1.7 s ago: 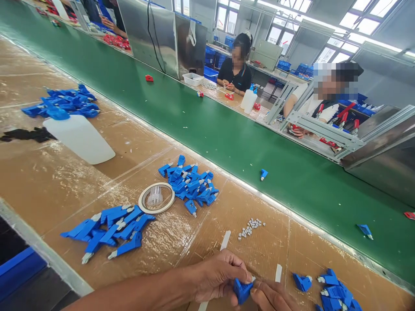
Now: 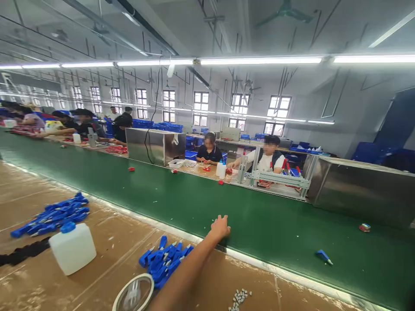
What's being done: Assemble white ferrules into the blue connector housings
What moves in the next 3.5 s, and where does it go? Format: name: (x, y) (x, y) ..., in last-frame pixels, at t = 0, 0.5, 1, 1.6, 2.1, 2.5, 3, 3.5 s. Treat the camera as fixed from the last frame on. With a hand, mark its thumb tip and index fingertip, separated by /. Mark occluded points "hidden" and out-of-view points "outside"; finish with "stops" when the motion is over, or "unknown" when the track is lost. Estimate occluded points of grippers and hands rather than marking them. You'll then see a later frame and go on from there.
blue connector housing with white tip: hidden (233, 253) outside outside outside outside outside outside
left hand: (230, 226)/(226, 220) (235, 251)/(233, 248) outside outside outside outside outside outside

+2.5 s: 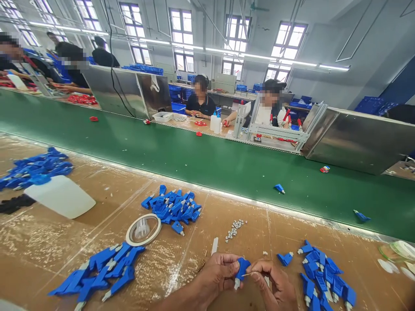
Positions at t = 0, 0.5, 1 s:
blue connector housing with white tip: (241, 270) (241, 271) (229, 248)
left hand: (243, 262)/(247, 267) (242, 263)/(246, 267) (228, 244)/(231, 246)

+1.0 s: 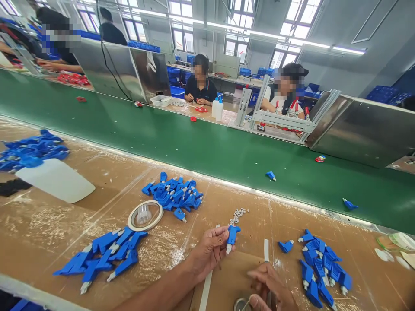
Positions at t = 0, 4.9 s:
blue connector housing with white tip: (232, 237) (240, 254)
left hand: (232, 233)/(234, 234) (240, 261)/(244, 247)

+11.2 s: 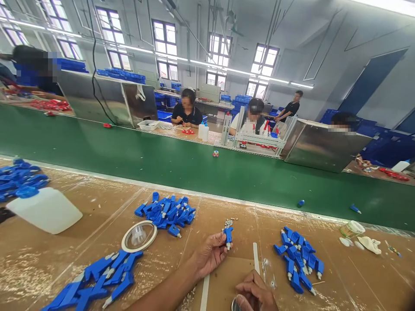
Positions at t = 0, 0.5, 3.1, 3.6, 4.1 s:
blue connector housing with white tip: (228, 236) (230, 241) (239, 262) (239, 262) (221, 232)
left hand: (229, 237)/(227, 238) (230, 240)/(229, 238) (240, 257)/(246, 259) (239, 259)/(245, 258) (221, 232)/(225, 227)

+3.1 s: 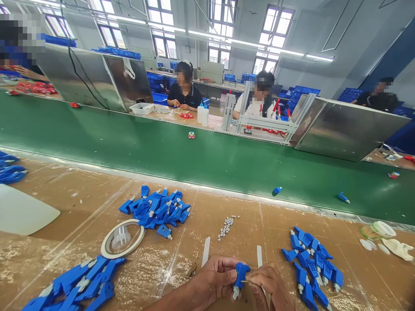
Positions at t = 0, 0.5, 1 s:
blue connector housing with white tip: (240, 277) (240, 278) (219, 239)
left hand: (241, 274)/(249, 273) (240, 276)/(248, 270) (218, 239)/(224, 231)

